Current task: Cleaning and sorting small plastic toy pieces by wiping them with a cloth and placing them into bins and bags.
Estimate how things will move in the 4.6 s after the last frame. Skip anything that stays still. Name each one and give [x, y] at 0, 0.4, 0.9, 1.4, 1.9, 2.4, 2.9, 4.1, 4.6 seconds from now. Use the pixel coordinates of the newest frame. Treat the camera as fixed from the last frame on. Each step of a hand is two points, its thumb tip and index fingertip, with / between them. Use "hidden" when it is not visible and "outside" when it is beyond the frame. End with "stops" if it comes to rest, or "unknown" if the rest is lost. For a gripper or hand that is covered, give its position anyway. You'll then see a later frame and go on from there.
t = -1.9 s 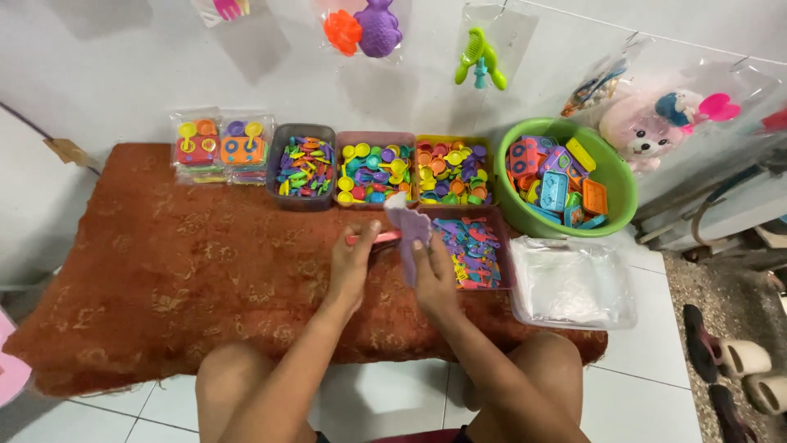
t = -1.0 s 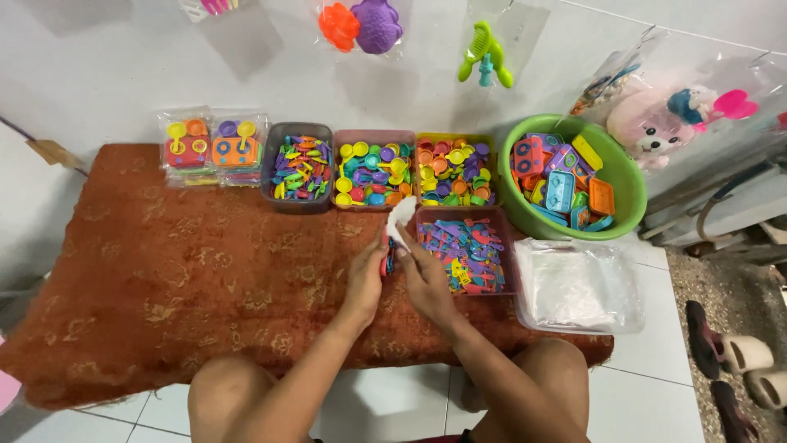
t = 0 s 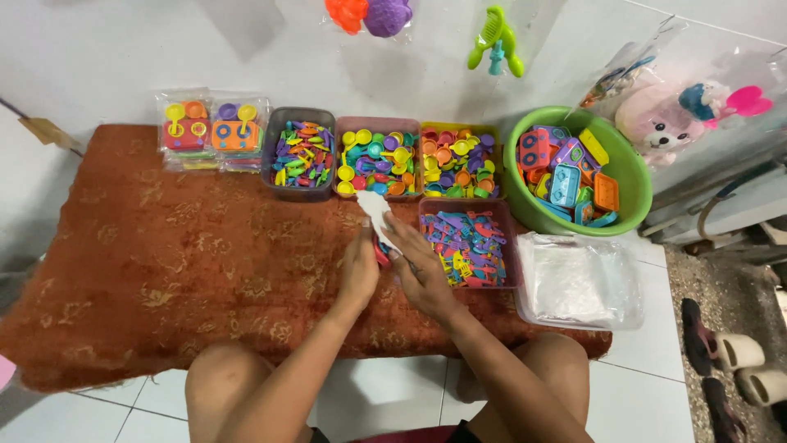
purple and white cloth: [379, 221] [384, 229] [378, 240] [384, 243] [381, 244] [392, 233] [405, 219] [403, 226] [388, 222]
red toy stove with blue burners: [381, 251] [378, 247] [371, 245] [374, 238] [379, 247] [385, 255] [391, 234] [385, 230] [370, 229]
left hand: [369, 222]/[392, 239] [365, 211]/[368, 207] [355, 206]/[354, 210] [363, 206]/[370, 198] [366, 240]/[361, 216] [375, 217]/[395, 244] [400, 246]/[394, 208] [377, 219]/[377, 200] [361, 214]/[366, 198]
right hand: [390, 250]/[377, 228] [391, 249]/[377, 235] [392, 254]/[376, 245] [390, 254]/[376, 243] [386, 260]/[374, 233] [393, 243]/[384, 241] [406, 232]/[396, 252] [400, 238]/[397, 262] [387, 245]/[387, 260]

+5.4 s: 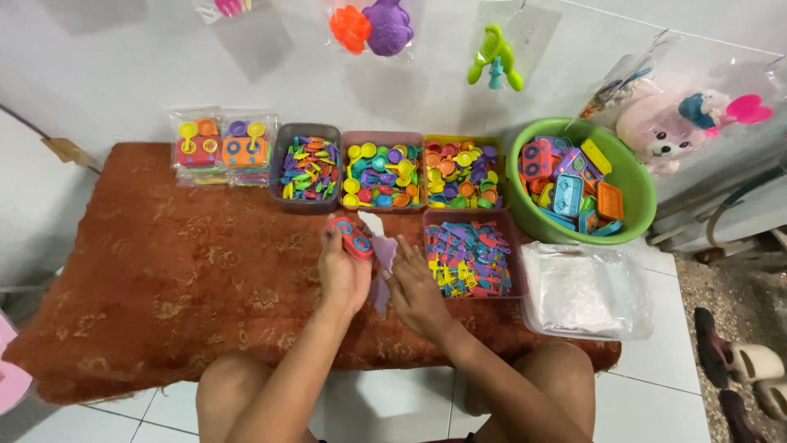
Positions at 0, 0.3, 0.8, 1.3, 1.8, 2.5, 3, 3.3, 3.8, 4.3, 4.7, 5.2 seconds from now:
purple and white cloth: [382, 253] [365, 241] [387, 242] [375, 245] [387, 280] [347, 263] [337, 252] [337, 241] [353, 243] [349, 240] [354, 238] [354, 244]
red toy stove with blue burners: [352, 237] [342, 242] [373, 251] hidden hidden [384, 278] stops
left hand: [331, 223]/[332, 213] [333, 224]/[330, 222] [356, 229]/[363, 218] [355, 230]/[359, 217] [355, 238]/[365, 235] [330, 267]/[337, 262] [328, 295]/[333, 290] [325, 289]/[329, 284] [267, 281]/[272, 275] [267, 279]/[272, 273] [334, 215]/[334, 214] [331, 225]/[333, 224]
right hand: [385, 273]/[381, 265] [374, 277]/[362, 250] [393, 259]/[384, 240] [387, 269]/[372, 272] [423, 242]/[407, 242] [420, 240]/[409, 227] [447, 299]/[419, 287] [467, 243]/[443, 230] [458, 181]/[459, 183] [455, 186]/[460, 171] [446, 178]/[456, 163] [455, 181]/[463, 167]

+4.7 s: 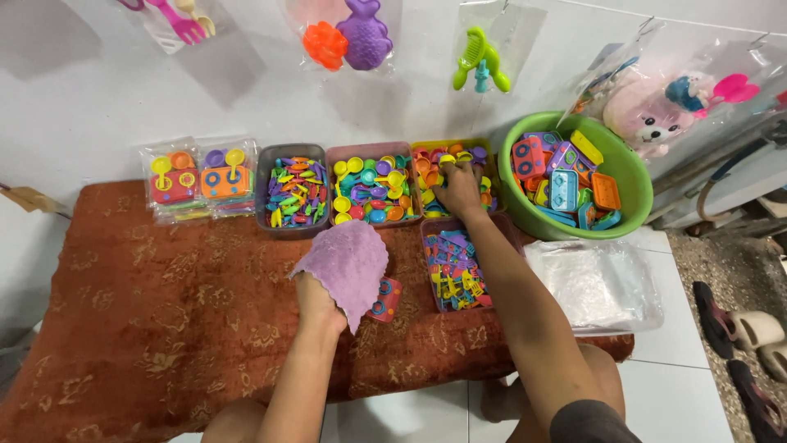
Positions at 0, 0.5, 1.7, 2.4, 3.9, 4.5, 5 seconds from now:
purple and white cloth: [347, 263] [348, 269] [375, 259] [373, 257] [374, 265] [376, 259] [367, 255]
small yellow toy pan: hidden [456, 187] hidden [398, 256] [391, 260] stops
left hand: [323, 243]/[323, 241] [321, 252]/[324, 251] [381, 265]/[379, 248] [375, 261]/[382, 255] [388, 250]/[387, 250] [386, 256]/[386, 252] [381, 260]/[384, 253]
right hand: [433, 188]/[441, 172] [443, 192]/[449, 177] [393, 272]/[386, 265] [400, 261]/[405, 252] [395, 273]/[398, 272] [388, 271]/[392, 274] [383, 279]/[387, 265]

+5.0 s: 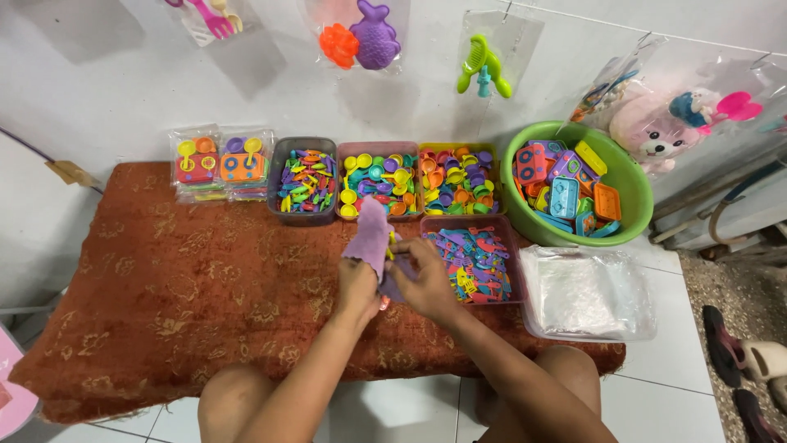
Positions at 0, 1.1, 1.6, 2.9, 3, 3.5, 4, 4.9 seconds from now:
purple and white cloth: [373, 241] [381, 246] [379, 244] [376, 252] [378, 249] [389, 257] [393, 254] [387, 249]
small yellow toy pan: [391, 246] [403, 250] [400, 250] [394, 249] [397, 246] [397, 243] [394, 247] [429, 267]
left hand: [385, 247]/[389, 241] [394, 258]/[393, 242] [382, 264]/[387, 244] [386, 256]/[391, 253] [388, 256]/[392, 255] [389, 248]/[386, 244] [383, 243]/[384, 249] [386, 251]/[389, 242]
right hand: [386, 266]/[391, 253] [402, 245]/[404, 238] [398, 265]/[402, 239] [391, 265]/[397, 256] [394, 261]/[402, 247] [390, 264]/[415, 219] [404, 259]/[407, 240] [413, 257]/[404, 239]

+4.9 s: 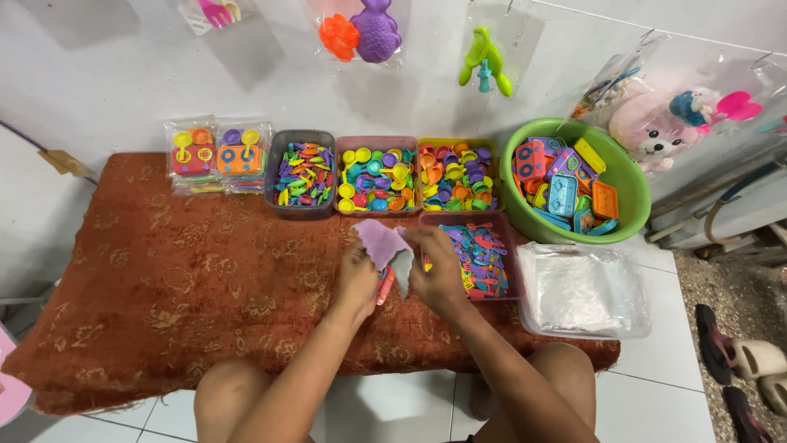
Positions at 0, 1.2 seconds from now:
small yellow toy pan: [425, 262] [411, 248]

